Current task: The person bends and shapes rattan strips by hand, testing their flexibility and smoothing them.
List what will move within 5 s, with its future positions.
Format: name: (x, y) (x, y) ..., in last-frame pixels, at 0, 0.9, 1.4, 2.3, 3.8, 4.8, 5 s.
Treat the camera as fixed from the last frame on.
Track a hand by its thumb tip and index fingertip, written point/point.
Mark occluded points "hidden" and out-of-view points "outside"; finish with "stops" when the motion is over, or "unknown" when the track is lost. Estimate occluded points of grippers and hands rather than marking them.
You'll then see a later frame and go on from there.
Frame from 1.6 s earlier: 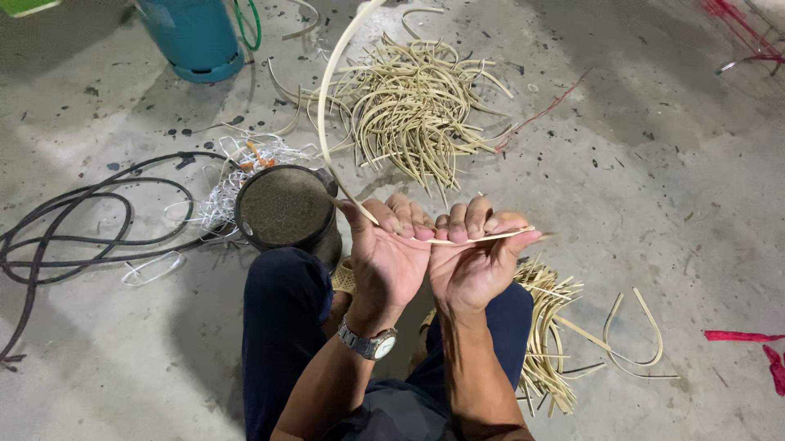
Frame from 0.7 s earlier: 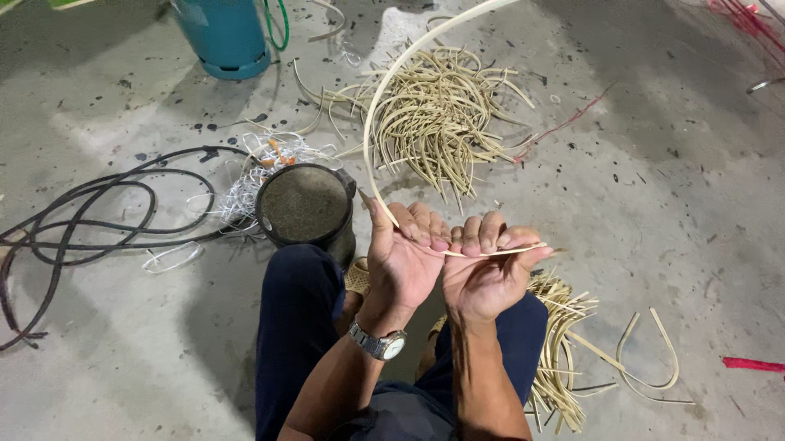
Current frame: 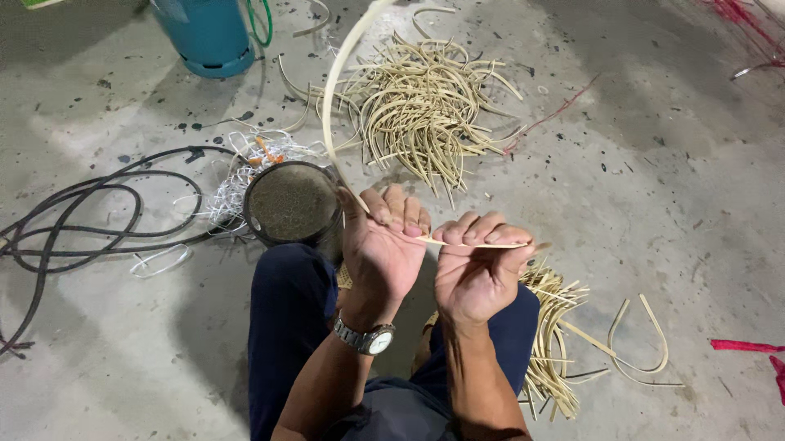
pale curved rattan strip: (335, 165) (356, 163) (333, 150) (358, 154) (377, 158) (435, 108) (442, 75)
left hand: (336, 190)/(379, 220) (343, 170)/(378, 211) (359, 192)/(389, 206) (359, 176)/(386, 203) (370, 186)/(389, 149) (386, 247)/(400, 239) (386, 252)/(400, 245)
right hand: (531, 249)/(496, 241) (519, 256)/(483, 249) (547, 236)/(500, 230) (540, 242)/(487, 249) (537, 227)/(490, 231) (479, 152)/(470, 150) (472, 112)/(459, 125)

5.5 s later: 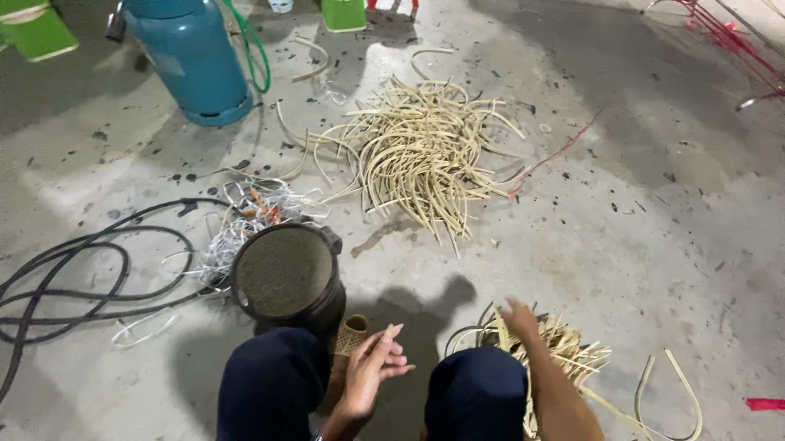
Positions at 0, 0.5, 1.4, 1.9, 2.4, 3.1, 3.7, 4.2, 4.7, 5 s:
pale curved rattan strip: hidden hidden (546, 314) (270, 256) (276, 251) (272, 256) (279, 270) (283, 276) (281, 276) (274, 276)
left hand: (386, 335)/(400, 330) (418, 349)/(427, 349) (448, 348)/(460, 341) (287, 275)/(304, 284) (290, 279)/(313, 247) (308, 283)/(347, 272) (323, 309)/(356, 298) (330, 317)/(362, 308) (328, 318)/(361, 308) (321, 322)/(356, 308)
right hand: (487, 295)/(500, 280) (515, 385)/(530, 386) (560, 355)/(559, 362) (498, 316)/(516, 290) (489, 290)/(475, 284) (502, 283)/(480, 268) (532, 322)/(499, 304) (542, 350)/(509, 326) (537, 345)/(504, 323) (534, 347)/(510, 320)

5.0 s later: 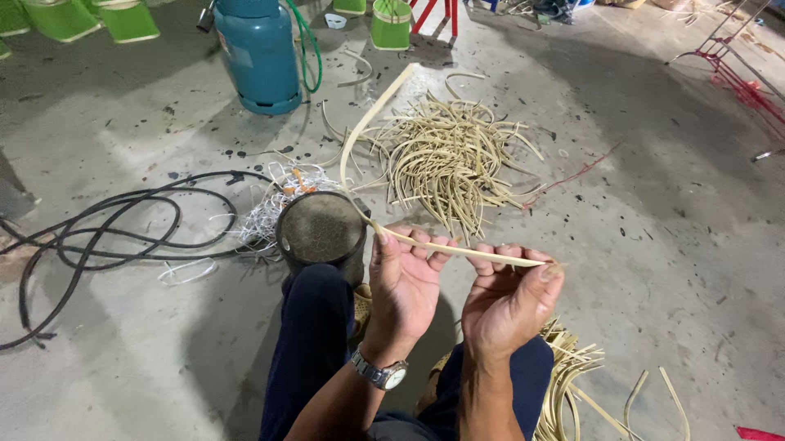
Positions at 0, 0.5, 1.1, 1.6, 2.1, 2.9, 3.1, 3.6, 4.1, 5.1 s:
pale curved rattan strip: (350, 196) (363, 195) (361, 198) (329, 183) (361, 187) (381, 192) (382, 192) (357, 177) (333, 169) (392, 186)
left hand: (380, 237)/(407, 233) (383, 222)/(412, 221) (383, 226)/(415, 224) (387, 231)/(410, 247) (381, 229)/(416, 250) (386, 224)/(418, 254) (385, 224)/(417, 252) (373, 204)/(402, 218) (386, 222)/(414, 240) (394, 220)/(425, 253)
right hand: (549, 273)/(530, 256) (564, 259)/(537, 248) (540, 258)/(520, 250) (561, 279)/(521, 263) (574, 294)/(518, 274) (569, 289)/(513, 273) (565, 284)/(510, 274) (536, 268)/(509, 249) (571, 287)/(515, 274) (567, 306)/(503, 299)

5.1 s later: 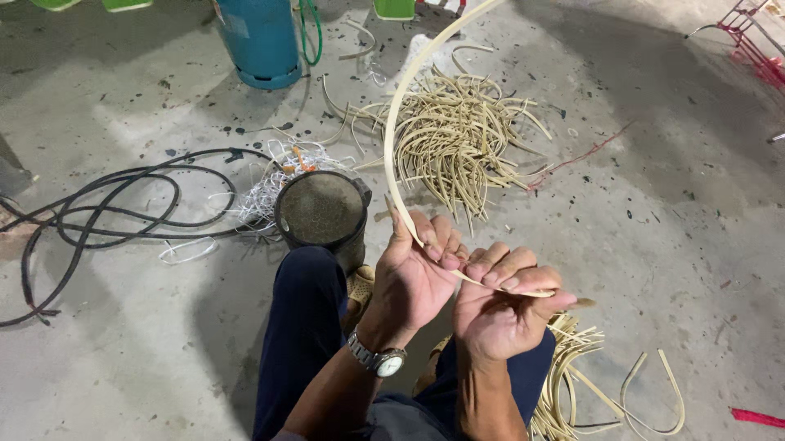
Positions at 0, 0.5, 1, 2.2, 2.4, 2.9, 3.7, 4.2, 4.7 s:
pale curved rattan strip: (390, 172) (391, 177) (395, 176) (400, 167) (368, 156) (439, 202) (359, 184) (335, 162) (370, 168)
left hand: (392, 207)/(425, 242) (391, 208)/(421, 240) (394, 209)/(423, 241) (398, 208)/(424, 238) (379, 202)/(404, 209) (371, 249)/(384, 268) (396, 216)/(433, 208) (377, 217)/(416, 238) (381, 211)/(423, 243)
right hand: (574, 301)/(506, 292) (565, 290)/(506, 285) (563, 288)/(503, 286) (547, 285)/(498, 282) (519, 259)/(483, 246) (590, 196)/(557, 186) (536, 247)/(516, 238) (575, 282)/(526, 268) (581, 284)/(528, 272)

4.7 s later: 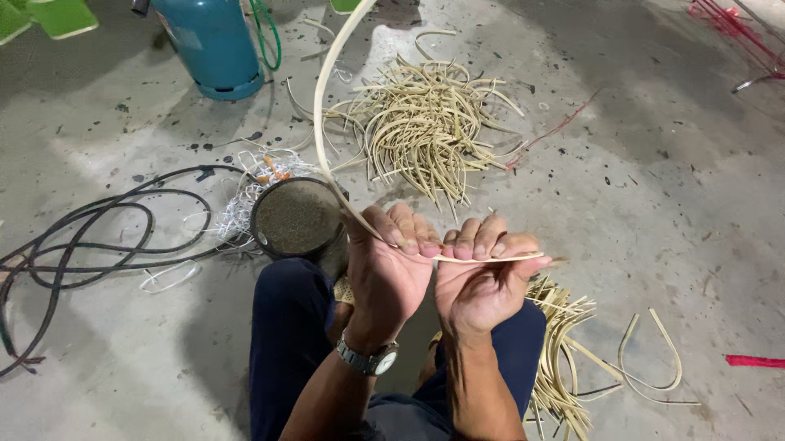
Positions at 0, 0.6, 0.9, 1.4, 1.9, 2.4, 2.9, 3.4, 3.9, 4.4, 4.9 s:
pale curved rattan strip: (326, 172) (345, 177) (347, 174) (337, 176) (355, 177) (363, 171) (338, 188) (421, 160) hidden hidden hidden
left hand: (344, 213)/(390, 240) (348, 210)/(394, 239) (351, 208)/(392, 238) (333, 196)/(371, 233) (345, 187)/(374, 231) (358, 197)/(389, 232) (348, 215)/(374, 226) (384, 259)/(408, 273) (385, 277)/(400, 286) (406, 293)/(417, 301) (408, 289)/(419, 300)
right hand: (549, 260)/(497, 255) (545, 255)/(494, 256) (542, 250)/(493, 253) (524, 265)/(475, 263) (519, 277)/(467, 277) (521, 254)/(477, 261) (485, 251)/(461, 249) (516, 255)/(504, 252) (490, 254)/(509, 241) (506, 329)/(522, 332) (529, 336)/(541, 339)

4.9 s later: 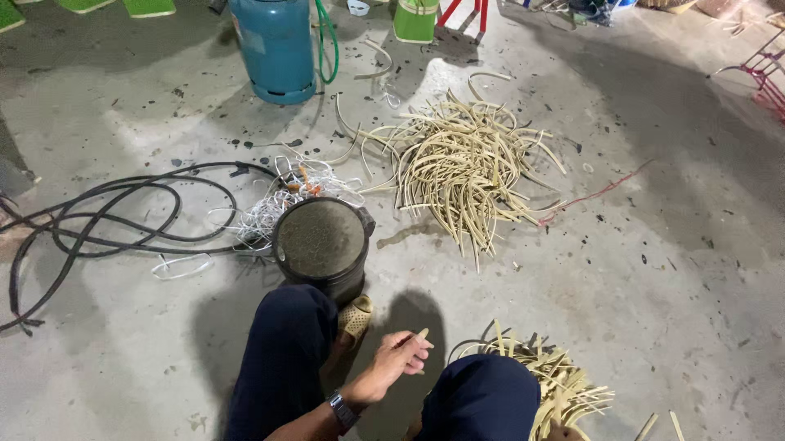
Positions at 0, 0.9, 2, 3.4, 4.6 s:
pale curved rattan strip: hidden (391, 265) (369, 242) (295, 217) (368, 227)
left hand: (420, 334)/(429, 348) (433, 315)/(441, 303) (383, 297)/(415, 280) (353, 295)/(403, 322) (369, 265)/(410, 311)
right hand: (539, 410)/(552, 416) (435, 321)/(437, 312) (490, 300)/(482, 295) (592, 380)/(543, 359) (590, 375)/(526, 371)

